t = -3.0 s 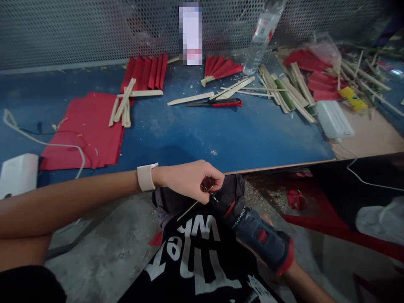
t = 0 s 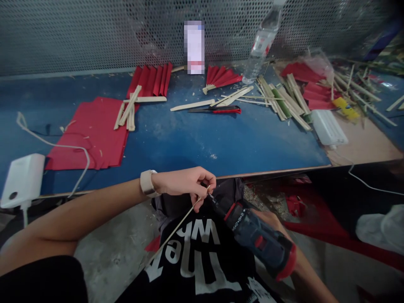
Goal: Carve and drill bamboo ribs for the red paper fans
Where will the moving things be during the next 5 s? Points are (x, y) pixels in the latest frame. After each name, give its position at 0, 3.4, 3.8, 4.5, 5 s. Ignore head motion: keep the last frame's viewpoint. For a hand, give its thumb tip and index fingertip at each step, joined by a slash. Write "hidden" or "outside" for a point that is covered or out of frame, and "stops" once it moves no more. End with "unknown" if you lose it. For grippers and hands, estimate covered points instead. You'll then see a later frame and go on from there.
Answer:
black and red cordless drill: (259, 237) hidden hidden hidden (361, 144)
short thin bamboo rib: (180, 224) (212, 152) (207, 155) (197, 167) (196, 159)
left hand: (203, 199)/(209, 193) (225, 145)/(217, 148) (222, 145)/(215, 149) (204, 124)/(206, 139) (200, 119)/(212, 128)

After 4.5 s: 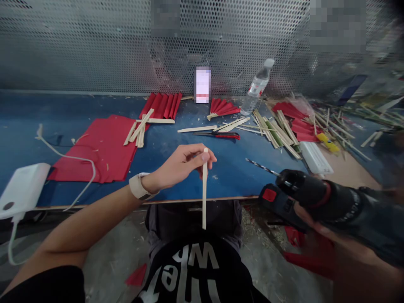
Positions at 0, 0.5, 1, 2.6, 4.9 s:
black and red cordless drill: hidden (340, 179) (321, 154) outside (372, 138)
short thin bamboo rib: (205, 189) (204, 181) (208, 176) (191, 173) hidden
left hand: (214, 153)/(213, 164) (210, 147)/(218, 155) (210, 140)/(217, 150) (204, 139)/(205, 147) (224, 207)/(227, 184)

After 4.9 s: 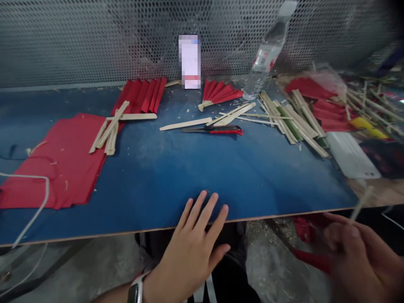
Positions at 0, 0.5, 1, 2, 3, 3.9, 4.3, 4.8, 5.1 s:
left hand: (220, 237)/(225, 204) (239, 275)/(249, 260) unknown

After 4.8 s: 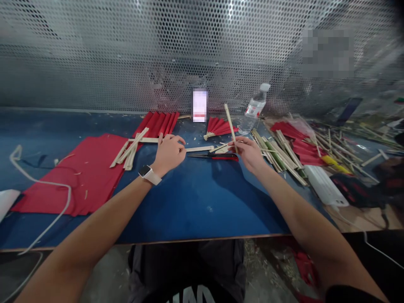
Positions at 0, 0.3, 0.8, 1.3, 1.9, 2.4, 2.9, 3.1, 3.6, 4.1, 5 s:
short thin bamboo rib: (231, 128) (248, 130) (246, 128) (243, 131) (242, 133) (247, 141) (235, 164) stops
long flat bamboo rib: (194, 149) (194, 149) (194, 149) (194, 149) (194, 149) (194, 149) (197, 143) (199, 138) (182, 137) (194, 138) (215, 155)
red and black utility knife: (218, 157) (218, 157) (218, 157) (218, 157) (218, 157) (218, 157) (218, 157) (219, 155) (237, 139) (241, 131) (240, 138)
left hand: (183, 148)/(183, 157) (186, 151)/(184, 158) (187, 152)/(185, 158) (187, 151)/(188, 158) (187, 148)/(192, 150) (189, 152)/(193, 149) (187, 147)/(189, 146) (189, 146)/(189, 144) (184, 143)/(180, 139) (195, 146)/(196, 141) (210, 160)/(208, 165)
right hand: (234, 143)/(233, 141) (238, 140)/(240, 139) (240, 140)/(243, 138) (244, 143)/(243, 141) (247, 142)/(246, 145) (249, 142)/(247, 145) (251, 143)/(250, 146) (229, 154)/(229, 148) (240, 145)/(239, 138) (238, 139)/(241, 139) (227, 146)/(229, 144)

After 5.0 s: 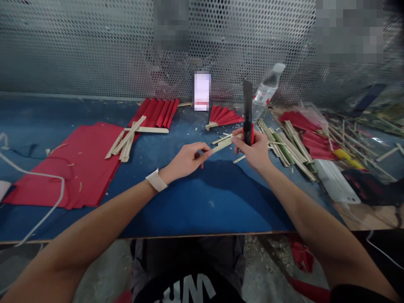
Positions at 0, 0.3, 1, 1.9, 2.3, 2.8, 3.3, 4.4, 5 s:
long flat bamboo rib: (218, 147) (212, 159) (215, 152) (223, 143) (210, 134) (199, 150) (209, 161) (182, 156) (203, 149)
red and black utility knife: (248, 128) (242, 132) (240, 133) (250, 129) (257, 125) (231, 140) (234, 148) (190, 123) (227, 132)
left hand: (212, 152)/(209, 157) (218, 160)/(202, 166) (215, 159)/(201, 162) (214, 154)/(201, 161) (202, 138)/(200, 135) (202, 131)/(196, 140) (219, 157)/(215, 157) (188, 147)/(180, 153) (194, 157)/(197, 155)
right hand: (231, 137)/(233, 135) (225, 144)/(229, 135) (219, 145)/(232, 147) (229, 136)/(237, 139) (235, 130)/(238, 136) (218, 151)/(218, 149) (209, 164)/(214, 156) (175, 146)/(189, 143) (214, 140)/(218, 140)

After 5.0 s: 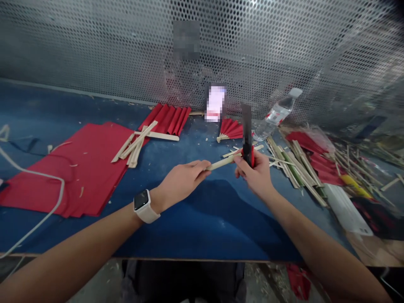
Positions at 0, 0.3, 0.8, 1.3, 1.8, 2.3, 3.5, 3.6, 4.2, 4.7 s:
long flat bamboo rib: (220, 163) (218, 167) (218, 168) (212, 161) (205, 161) (198, 156) (202, 155) (201, 155) (205, 161) (207, 164)
red and black utility knife: (247, 150) (244, 156) (244, 155) (256, 146) (232, 164) (228, 166) (224, 167) (224, 167) (226, 171) (225, 173)
left hand: (209, 172)/(211, 168) (209, 173)/(209, 171) (210, 174)/(210, 171) (203, 164)/(202, 167) (201, 160)/(199, 166) (186, 143)/(191, 152) (189, 145)/(191, 149) (189, 146)/(189, 152) (197, 156)/(183, 165) (197, 167)/(193, 173)
right hand: (233, 157)/(234, 156) (226, 164)/(228, 161) (225, 163)/(231, 160) (242, 149)/(243, 151) (226, 165)/(225, 163) (222, 168)/(221, 165) (221, 169)/(222, 173) (220, 169)/(222, 174) (222, 170)/(231, 177) (217, 174)/(230, 177)

